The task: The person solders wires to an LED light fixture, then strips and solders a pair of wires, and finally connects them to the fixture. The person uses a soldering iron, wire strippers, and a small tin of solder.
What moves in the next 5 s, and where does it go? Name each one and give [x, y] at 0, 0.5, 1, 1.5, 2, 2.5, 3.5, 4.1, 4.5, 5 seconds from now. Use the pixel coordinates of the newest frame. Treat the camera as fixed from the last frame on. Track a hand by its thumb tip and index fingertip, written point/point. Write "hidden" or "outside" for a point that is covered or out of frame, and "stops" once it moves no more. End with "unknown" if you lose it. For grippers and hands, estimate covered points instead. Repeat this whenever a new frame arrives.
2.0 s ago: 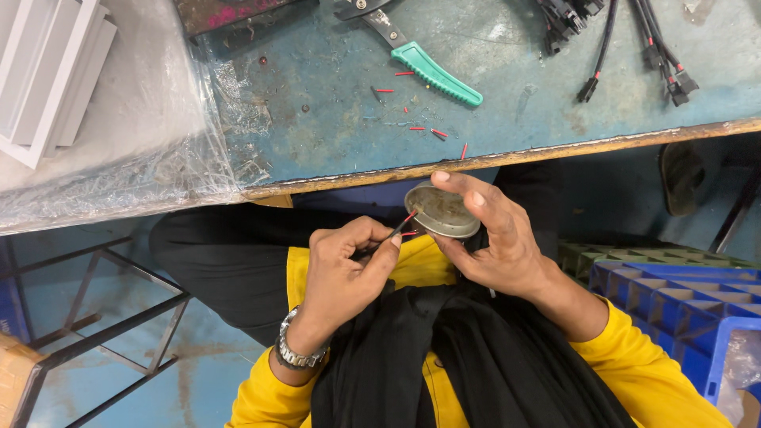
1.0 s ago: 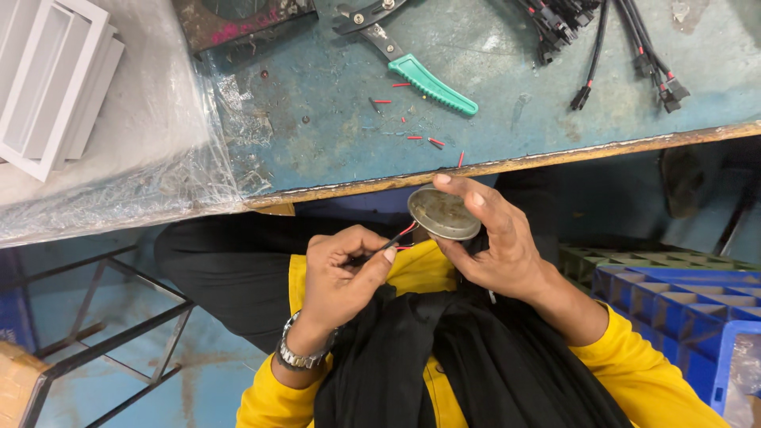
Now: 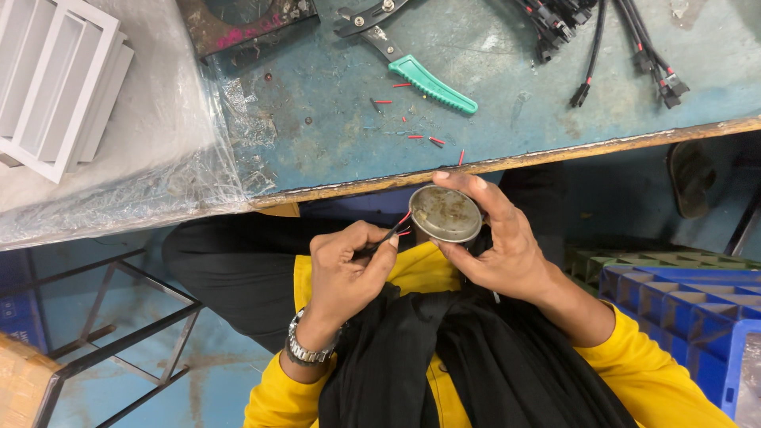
small round metal tin: [445, 214] [445, 213] [441, 215] [440, 220] [435, 226] [445, 216] [435, 223] [438, 222] stops
pair of black cables with red and black leads: [391, 233] [389, 232] [388, 230] [388, 230] [388, 230] [379, 234] [374, 236] [387, 233] [389, 233] [373, 235]
right hand: [438, 241]/[463, 178] [440, 241]/[475, 172] [442, 246]/[470, 166] [443, 251]/[465, 169] [438, 254]/[450, 180] [443, 244]/[470, 168] [428, 241]/[456, 197] [429, 242]/[461, 193] [431, 241]/[463, 192] [436, 241]/[450, 188]

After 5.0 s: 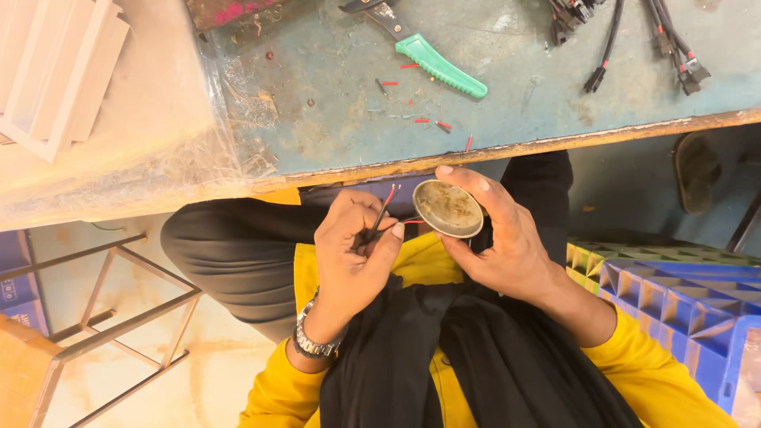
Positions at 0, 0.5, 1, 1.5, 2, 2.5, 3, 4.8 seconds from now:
small round metal tin: [448, 208] [445, 212] [447, 208] [446, 207] [446, 207] [442, 209] [442, 209] [328, 80]
pair of black cables with red and black leads: [377, 222] [393, 222] [393, 225] [407, 232] [379, 225] [400, 232] [395, 232] [208, 242]
left hand: [396, 228]/[387, 230] [404, 224]/[386, 230] [403, 225]/[389, 230] [411, 224]/[394, 229] [400, 225]/[383, 232] [408, 228]/[395, 228] [406, 228]/[392, 231] [221, 241]/[230, 241]

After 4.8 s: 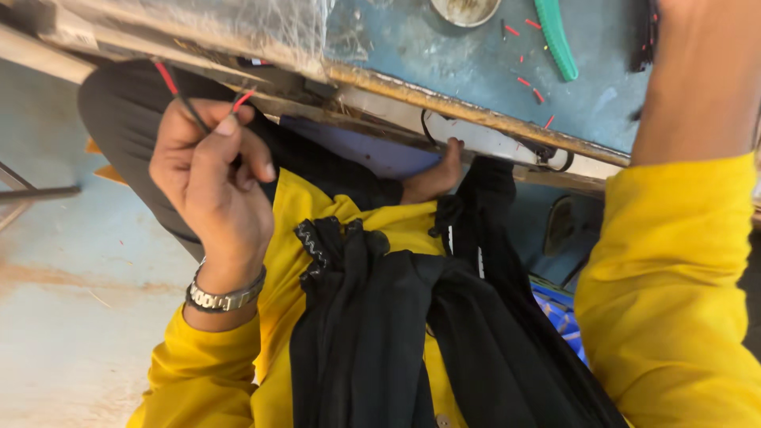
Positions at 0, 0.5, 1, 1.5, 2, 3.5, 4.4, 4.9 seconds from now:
pair of black cables with red and black leads: [202, 117] [214, 145] [221, 129] [388, 131] [456, 115] [468, 112] [458, 115] [459, 112]
yellow and blue soldering iron: hidden hidden hidden [603, 118] [592, 133] [591, 131] [603, 142] [603, 141]
left hand: [221, 123]/[231, 128] [237, 128]/[242, 135] [247, 113]/[252, 120] [406, 122]/[403, 121] [483, 114]/[478, 114] [494, 114]/[488, 116] [480, 110]/[468, 116] [482, 109]/[470, 116]

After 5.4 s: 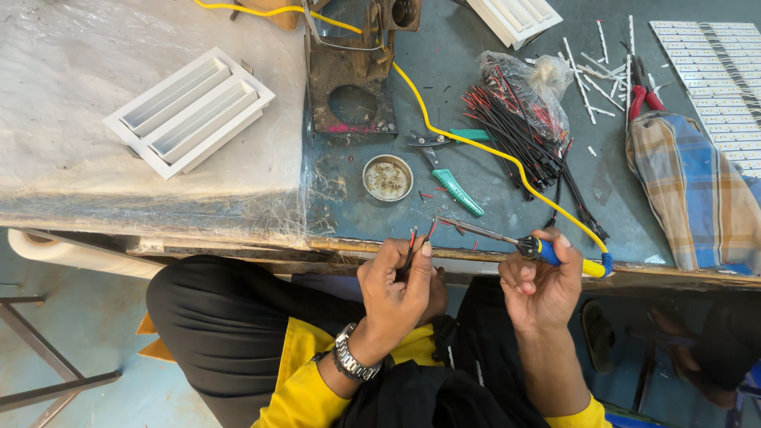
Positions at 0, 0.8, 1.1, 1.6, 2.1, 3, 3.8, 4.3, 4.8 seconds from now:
pair of black cables with red and black leads: [411, 253] [369, 305] [374, 302] [371, 300] [370, 296] [367, 293] [414, 228] [419, 234] [422, 234]
yellow and blue soldering iron: [539, 248] [528, 108] [514, 96] [514, 95] [540, 89] [543, 92] [536, 211] [528, 220] [527, 220]
left hand: [427, 248]/[421, 255] [381, 303]/[379, 304] [385, 299]/[383, 301] [382, 298]/[380, 300] [378, 297]/[375, 289] [366, 290]/[370, 284] [410, 230]/[416, 228] [419, 235]/[421, 232] [422, 233]/[424, 231]
right hand: [564, 241]/[540, 238] [528, 93]/[528, 100] [513, 83]/[512, 90] [512, 82]/[513, 90] [549, 71]/[543, 83] [554, 73]/[547, 85] [551, 195]/[534, 203] [545, 206]/[527, 211] [542, 206]/[524, 212]

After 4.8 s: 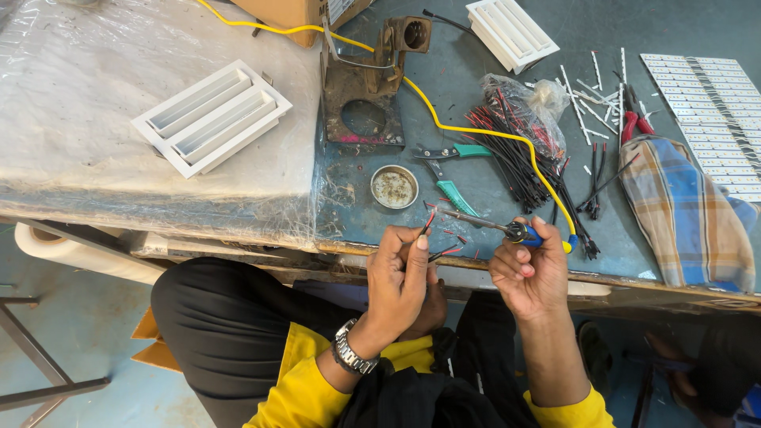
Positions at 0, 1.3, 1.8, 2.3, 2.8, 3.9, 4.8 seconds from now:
pair of black cables with red and black leads: [424, 243] [418, 242] [418, 242] [419, 243] [412, 251] [363, 285] [436, 297]
yellow and blue soldering iron: [524, 233] [531, 235] [531, 235] [531, 235] [561, 184] hidden hidden
left hand: [425, 242]/[426, 240] [420, 242]/[418, 240] [420, 241]/[417, 242] [421, 242]/[420, 242] [413, 250]/[410, 251] [366, 294]/[375, 295] [440, 304]/[443, 304]
right hand: [539, 220]/[522, 225] [551, 223]/[531, 225] [550, 223]/[530, 225] [549, 223]/[531, 224] [586, 172]/[561, 173] [430, 73]/[432, 73] [450, 298]/[438, 284]

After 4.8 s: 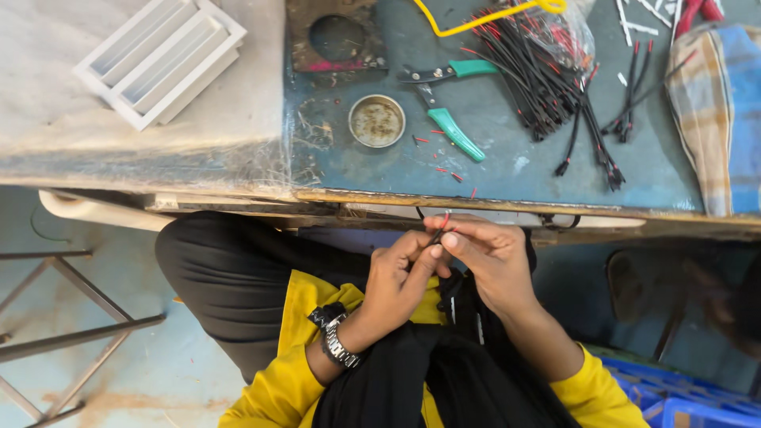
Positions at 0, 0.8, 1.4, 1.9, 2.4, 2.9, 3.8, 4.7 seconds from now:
pair of black cables with red and black leads: [436, 238] [417, 240] [448, 244] [459, 248] [426, 247] [398, 251] [401, 261] [398, 236]
green-handled wire strippers: [434, 101] [434, 101] [434, 101] [434, 101] [434, 101] [434, 101] [634, 151] [474, 102]
left hand: [439, 246]/[443, 246] [417, 245]/[428, 239] [437, 253]/[448, 240] [458, 253]/[456, 240] [432, 245]/[430, 237] [403, 253]/[406, 242] [418, 259]/[420, 254] [393, 244]/[408, 228]
right hand: [451, 239]/[440, 224] [432, 239]/[423, 230] [468, 230]/[472, 214] [475, 238]/[478, 224] [451, 232]/[460, 230] [485, 149]/[467, 58] [603, 110]/[693, 45] [468, 139]/[484, 67]

